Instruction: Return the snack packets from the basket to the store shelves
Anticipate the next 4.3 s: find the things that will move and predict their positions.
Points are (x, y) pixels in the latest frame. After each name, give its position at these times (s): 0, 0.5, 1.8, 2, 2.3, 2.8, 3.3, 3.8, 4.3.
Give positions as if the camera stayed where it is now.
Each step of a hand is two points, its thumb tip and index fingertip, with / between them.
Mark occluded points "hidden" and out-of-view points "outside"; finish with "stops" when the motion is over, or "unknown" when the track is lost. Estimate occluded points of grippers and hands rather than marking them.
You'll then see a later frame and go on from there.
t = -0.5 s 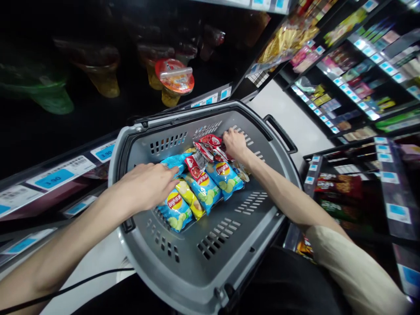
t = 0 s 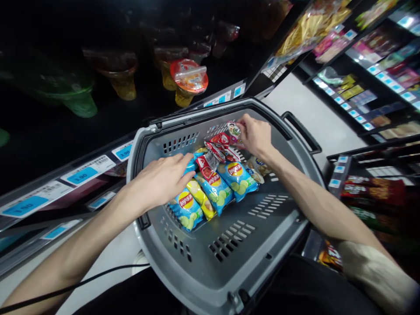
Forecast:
pink QQ gummy candy packet: (232, 135) (205, 159) (205, 161) (206, 161) (206, 161) (204, 167) (207, 145) stops
left hand: (193, 171)/(192, 161) (197, 180)/(195, 147) (192, 184)/(193, 156) (191, 185)/(193, 155) (190, 185)/(193, 155) (184, 186)/(193, 159) (195, 177)/(206, 180) (198, 192)/(192, 199) (199, 193)/(194, 203)
right hand: (238, 124)/(237, 124) (210, 137)/(212, 138) (209, 141)/(209, 140) (209, 142)/(210, 140) (210, 142)/(209, 141) (210, 160)/(205, 149) (219, 144)/(224, 153) (227, 149)/(229, 145) (222, 149)/(229, 148)

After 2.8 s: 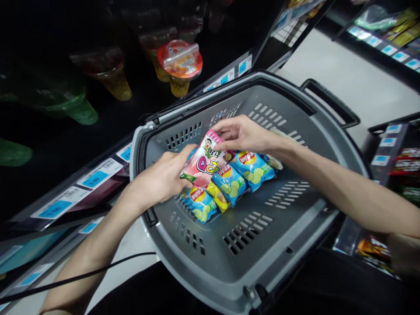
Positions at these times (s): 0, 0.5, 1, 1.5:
pink QQ gummy candy packet: (207, 160) (203, 137) stops
left hand: (191, 181)/(197, 152) (196, 172)/(210, 173) (201, 187)/(198, 194) (202, 188)/(200, 198)
right hand: (213, 151)/(207, 140) (221, 132)/(228, 142) (230, 137)/(234, 132) (225, 138)/(235, 135)

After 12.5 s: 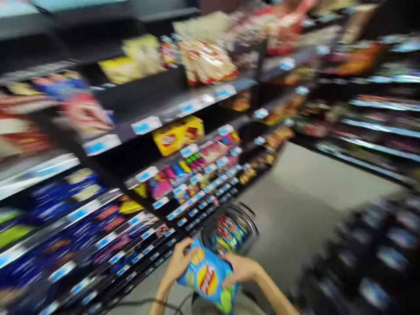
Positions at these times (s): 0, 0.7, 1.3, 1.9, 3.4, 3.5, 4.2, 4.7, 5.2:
blue Lay's lime chip bag: (208, 277) (226, 247) (233, 265) outside outside outside outside outside outside
left hand: (200, 245)/(196, 250) (239, 228)/(234, 226) (242, 242)/(238, 242) (255, 258)/(251, 270) (241, 264)/(241, 269) (241, 264)/(241, 269) (229, 246)/(227, 252) (200, 252)/(198, 251) (207, 289)/(196, 273)
right hand: (222, 289)/(214, 264) (228, 267)/(229, 255) (226, 278)/(232, 269) outside outside outside unknown

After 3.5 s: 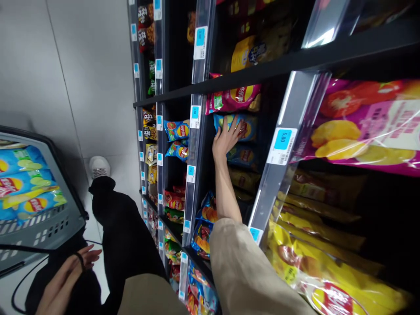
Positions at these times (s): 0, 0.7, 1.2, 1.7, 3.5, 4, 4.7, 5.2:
blue Lay's lime chip bag: (236, 127) (229, 129) (221, 131) stops
left hand: (80, 261)/(90, 249) (17, 281)/(41, 267) outside (90, 304)/outside unknown

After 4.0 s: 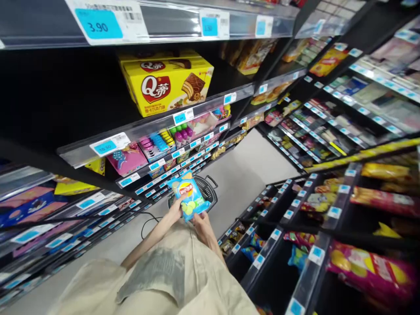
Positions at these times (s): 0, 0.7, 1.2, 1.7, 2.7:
blue Lay's lime chip bag: (190, 196) (191, 197) (206, 205) (227, 229) (224, 219)
left hand: (190, 194)/(188, 193) (191, 199)/(189, 190) (205, 207)/(204, 198) (219, 231)/(222, 215) (214, 215)/(214, 220)
right hand: (194, 214)/(193, 208) (198, 219)/(196, 218) (211, 230)/(210, 228) (222, 229)/(225, 229) (212, 228)/(211, 228)

